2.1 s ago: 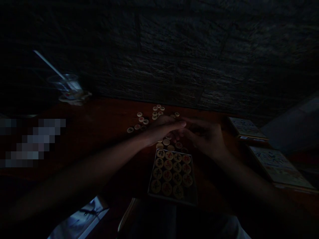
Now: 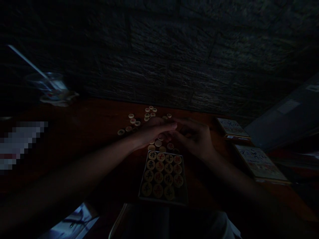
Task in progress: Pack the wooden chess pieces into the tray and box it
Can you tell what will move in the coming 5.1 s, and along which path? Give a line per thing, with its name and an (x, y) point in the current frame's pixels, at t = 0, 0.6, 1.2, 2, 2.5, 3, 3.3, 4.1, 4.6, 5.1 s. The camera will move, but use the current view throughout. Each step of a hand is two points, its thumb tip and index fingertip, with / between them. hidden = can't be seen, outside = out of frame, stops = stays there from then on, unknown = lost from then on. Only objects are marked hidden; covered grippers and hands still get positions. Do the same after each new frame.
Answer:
left hand: (178, 125)/(175, 130) (179, 124)/(176, 132) (180, 124)/(176, 133) (179, 123)/(177, 132) (179, 127)/(178, 130) (179, 129)/(179, 129) (177, 125)/(178, 124) (176, 125)/(178, 122) (178, 128)/(178, 121) (175, 122)/(176, 119)
right hand: (172, 131)/(170, 120) (173, 131)/(171, 121) (173, 131)/(172, 120) (173, 131)/(172, 119) (173, 131)/(171, 121) (173, 132)/(170, 122) (174, 129)/(173, 120) (174, 123)/(177, 125) (172, 123)/(175, 127) (171, 126)/(173, 124)

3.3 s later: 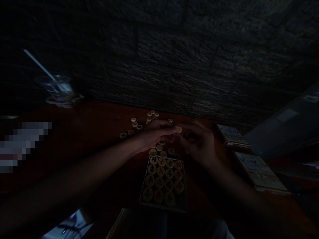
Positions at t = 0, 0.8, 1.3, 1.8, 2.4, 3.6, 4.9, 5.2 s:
left hand: (179, 130)/(179, 130) (178, 131)/(180, 128) (179, 134)/(180, 127) (177, 128)/(178, 125) (177, 126)/(178, 126) (177, 132)/(178, 121) (178, 129)/(177, 123) (180, 130)/(178, 125)
right hand: (176, 135)/(175, 126) (176, 129)/(179, 131) (174, 129)/(177, 132) (174, 131)/(175, 129) (174, 132)/(175, 125) (174, 136)/(174, 126) (172, 138)/(173, 129) (173, 137)/(173, 126)

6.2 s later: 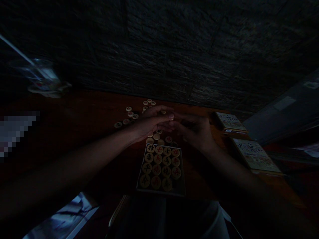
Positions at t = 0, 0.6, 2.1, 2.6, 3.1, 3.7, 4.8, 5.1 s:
left hand: (175, 116)/(175, 112) (176, 119)/(175, 112) (177, 119)/(177, 114) (177, 120)/(176, 113) (177, 120)/(176, 113) (177, 119)/(175, 112) (176, 118)/(177, 111) (177, 123)/(177, 112)
right hand: (171, 124)/(169, 115) (169, 126)/(169, 115) (169, 126)/(169, 117) (169, 128)/(169, 116) (169, 127)/(169, 115) (171, 125)/(170, 115) (172, 117)/(173, 116) (174, 116)/(173, 117)

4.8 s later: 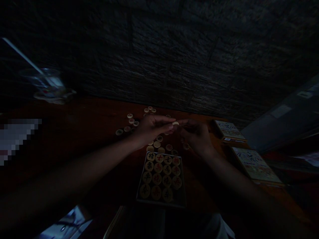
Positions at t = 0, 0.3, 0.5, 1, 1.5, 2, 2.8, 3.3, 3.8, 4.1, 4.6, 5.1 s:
left hand: (177, 127)/(177, 120) (177, 131)/(177, 121) (177, 133)/(177, 122) (177, 125)/(176, 121) (178, 131)/(177, 123) (175, 123)/(175, 120) stops

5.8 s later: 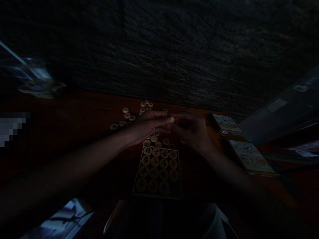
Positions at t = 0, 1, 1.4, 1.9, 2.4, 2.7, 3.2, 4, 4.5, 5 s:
left hand: (174, 119)/(176, 119) (175, 121)/(172, 120) (172, 119)/(172, 116) (171, 115)/(172, 114) (171, 116)/(172, 115) (171, 115)/(171, 116) (170, 117)/(172, 115) (168, 118)/(171, 115) stops

